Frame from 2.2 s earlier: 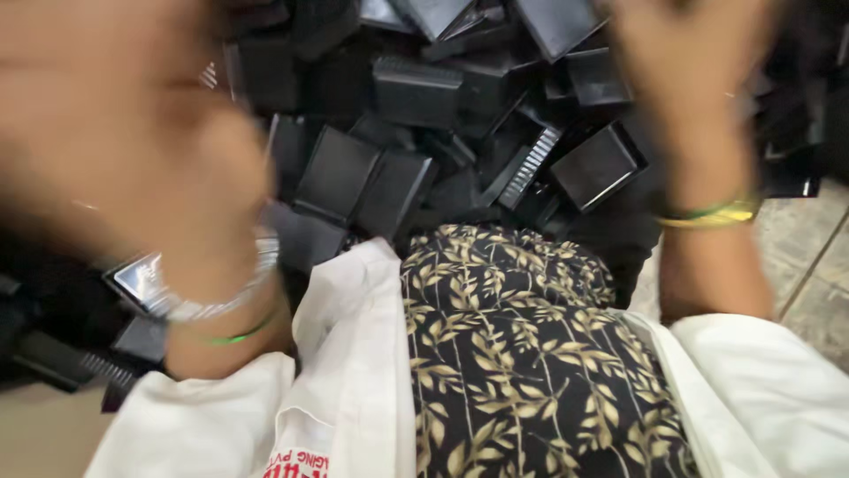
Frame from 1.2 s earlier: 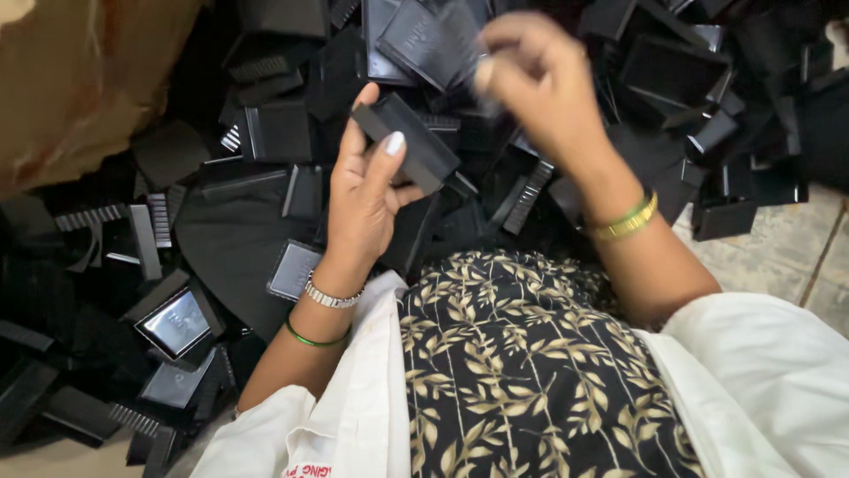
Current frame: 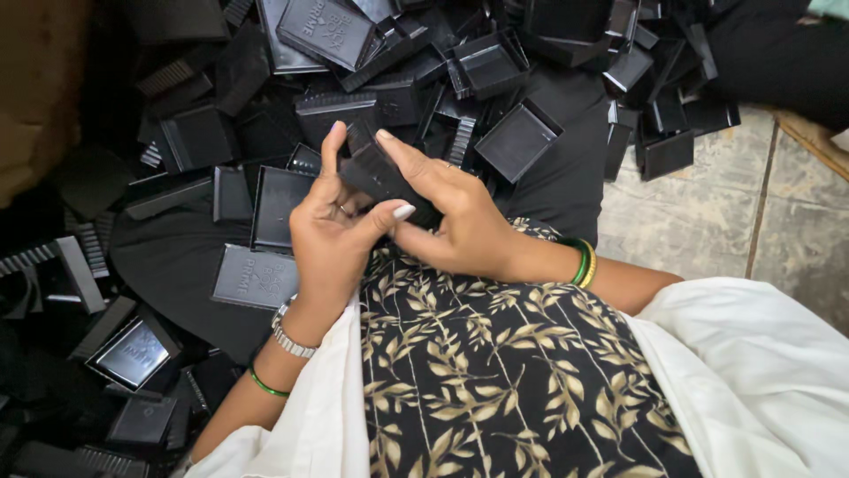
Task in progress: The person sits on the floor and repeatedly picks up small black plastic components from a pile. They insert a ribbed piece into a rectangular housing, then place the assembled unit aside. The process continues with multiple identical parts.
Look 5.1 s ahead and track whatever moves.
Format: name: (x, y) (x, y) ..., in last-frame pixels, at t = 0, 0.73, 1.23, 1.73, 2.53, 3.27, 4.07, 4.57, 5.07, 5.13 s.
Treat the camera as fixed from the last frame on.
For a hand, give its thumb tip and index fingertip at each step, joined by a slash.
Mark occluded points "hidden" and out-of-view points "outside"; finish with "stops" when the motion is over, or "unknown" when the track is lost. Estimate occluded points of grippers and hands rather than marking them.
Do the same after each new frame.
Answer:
black rectangular housing: (367, 179) (389, 188) (348, 158) hidden hidden hidden hidden hidden hidden hidden
black ribbed plastic piece: (395, 179) (409, 180) (370, 170) hidden hidden hidden hidden hidden hidden hidden
black rectangular housing: hidden hidden hidden hidden (345, 87) (376, 146) hidden hidden hidden hidden
black ribbed plastic piece: hidden hidden hidden hidden (378, 61) (409, 131) hidden hidden hidden hidden
black ribbed plastic piece: hidden hidden hidden hidden hidden hidden (321, 31) (467, 5) (396, 87) (386, 105)
black rectangular housing: hidden hidden hidden hidden hidden hidden hidden hidden (375, 110) (368, 129)
left hand: (400, 209)/(340, 130) (416, 224)/(378, 130) (384, 194)/(323, 94) (70, 30)/outside (371, 111)/(299, 56) (379, 166)/(340, 99) unknown
right hand: (400, 227)/(387, 136) (439, 226)/(413, 164) (398, 238)/(373, 146) outside (386, 109)/(380, 92) (430, 139)/(411, 97) (335, 57)/(338, 12) (474, 39)/outside (425, 117)/(412, 75) (412, 136)/(394, 93)

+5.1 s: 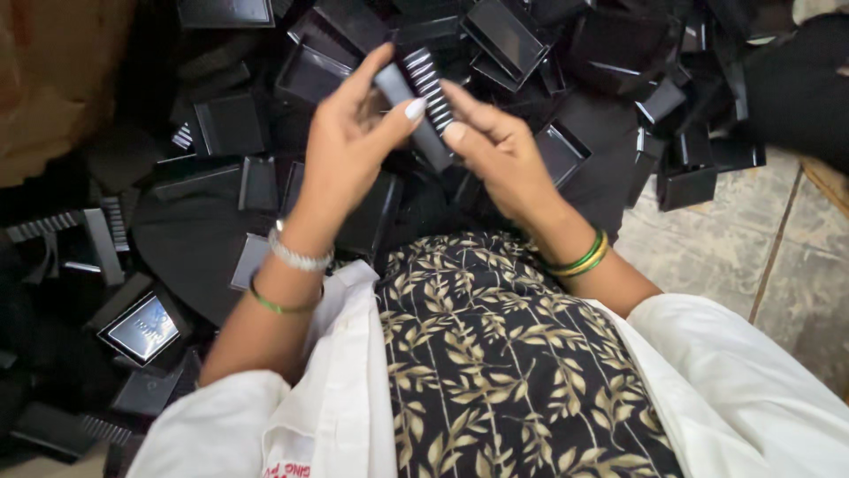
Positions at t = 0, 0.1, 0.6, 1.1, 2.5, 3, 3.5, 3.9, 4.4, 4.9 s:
black ribbed plastic piece: (432, 96) (421, 113) (416, 166) hidden hidden hidden hidden hidden hidden hidden
black rectangular housing: (409, 117) (399, 134) (375, 157) hidden hidden hidden hidden hidden hidden hidden
black ribbed plastic piece: hidden hidden hidden (497, 38) (407, 166) hidden hidden hidden hidden hidden
left hand: (402, 108)/(381, 47) (399, 131)/(374, 69) (360, 146)/(353, 94) (234, 24)/outside (407, 204)/(366, 126) unknown
right hand: (457, 130)/(449, 85) (442, 147)/(429, 101) (424, 202)/(422, 128) (495, 82)/(502, 69) (426, 212)/(412, 149) (463, 171)/(460, 137) (565, 76)/(565, 70) (514, 148)/(513, 96) (538, 84)/(545, 42) (526, 108)/(579, 62)

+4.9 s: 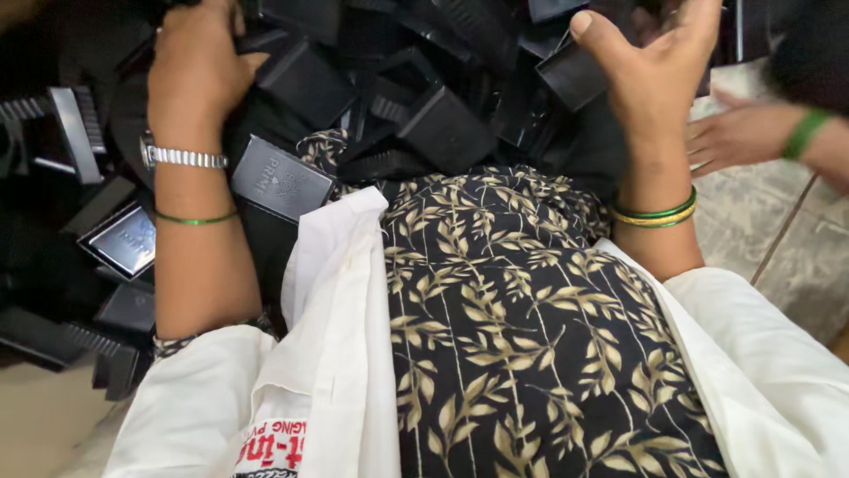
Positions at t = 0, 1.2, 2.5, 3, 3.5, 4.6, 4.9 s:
black rectangular housing: (259, 46) (435, 71) hidden hidden hidden hidden hidden
black ribbed plastic piece: hidden hidden hidden hidden hidden (567, 98) (521, 51)
black rectangular housing: hidden hidden hidden hidden hidden (484, 8) (489, 71)
left hand: (261, 63)/(232, 26) (460, 131)/outside unknown
right hand: (585, 27)/outside (485, 115)/(482, 33) (477, 173)/(438, 115) (512, 39)/(516, 9) (579, 10)/outside (548, 135)/(602, 66) (527, 105)/(531, 33)

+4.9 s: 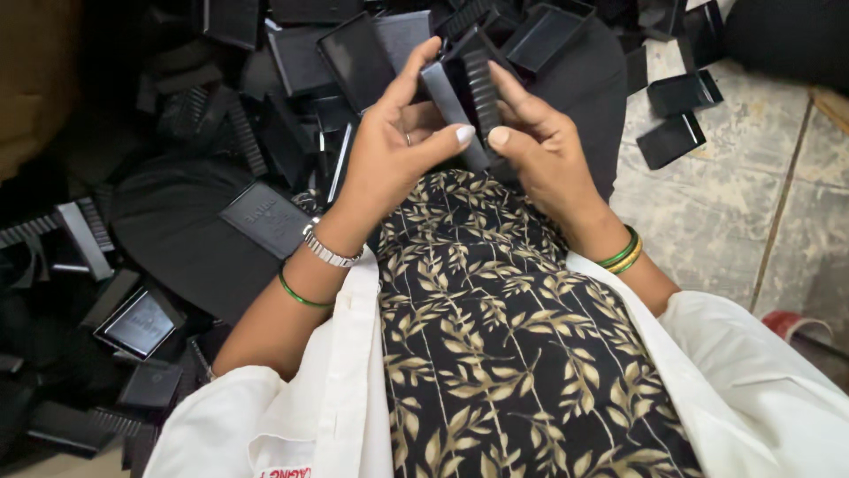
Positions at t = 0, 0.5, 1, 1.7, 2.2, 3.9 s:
black ribbed plastic piece: (480, 90) (445, 124) (430, 126) (369, 166) hidden hidden
black rectangular housing: (452, 113) (417, 149) (401, 146) (373, 184) hidden hidden
left hand: (463, 137)/(431, 37) (431, 172)/(402, 85) (412, 177)/(382, 97) (343, 160)/(343, 111) (440, 76)/(437, 67) (350, 58)/outside
right hand: (495, 136)/(487, 73) (458, 170)/(449, 112) (459, 165)/(443, 115) (435, 206)/(416, 141) (603, 62)/(605, 66) unknown

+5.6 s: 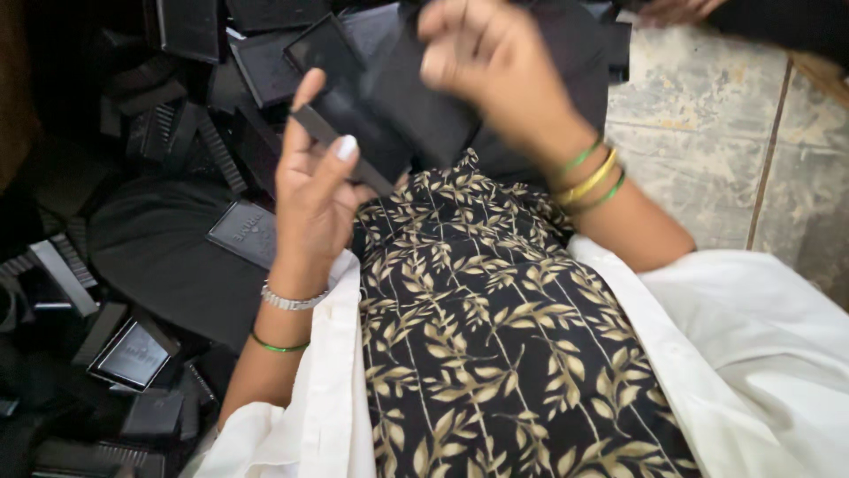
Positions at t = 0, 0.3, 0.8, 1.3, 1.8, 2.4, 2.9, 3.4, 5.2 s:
black rectangular housing: (348, 143) (367, 145) (314, 151) hidden hidden hidden hidden hidden hidden
black ribbed plastic piece: (424, 100) (398, 124) (352, 151) hidden hidden hidden hidden hidden hidden
black ribbed plastic piece: hidden hidden hidden (378, 34) (381, 41) (381, 61) (412, 148) (392, 163) hidden
black rectangular housing: hidden hidden hidden hidden hidden (391, 138) (382, 163) (369, 173) hidden
left hand: (343, 146)/(312, 77) (377, 152)/(331, 81) (278, 146)/(237, 72) unknown
right hand: (437, 58)/(440, 49) (425, 168)/(404, 104) (399, 183)/(389, 142) (400, 47)/(419, 16) (406, 75)/(411, 16) (408, 101)/(410, 61) (433, 200)/(409, 129) (402, 228)/(395, 126) (426, 97)/(422, 80)

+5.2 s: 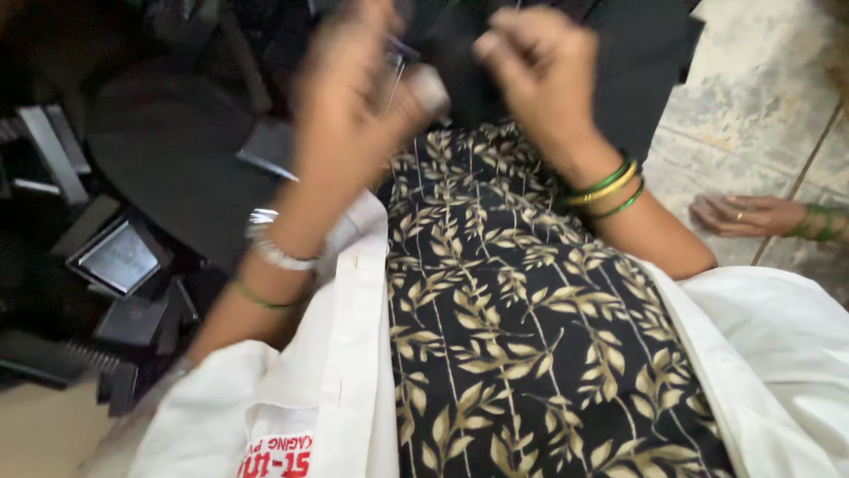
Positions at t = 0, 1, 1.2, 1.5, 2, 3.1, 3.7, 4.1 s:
black ribbed plastic piece: hidden (459, 42) (442, 49) (441, 44) outside hidden hidden hidden
black rectangular housing: hidden (407, 70) (419, 64) (424, 52) outside hidden hidden hidden
black rectangular housing: hidden hidden hidden hidden hidden hidden outside (417, 44)
right hand: (482, 50)/(484, 28) (479, 97)/(466, 37) (466, 117)/(459, 41) (453, 89)/(455, 4) (192, 45)/(155, 8) unknown

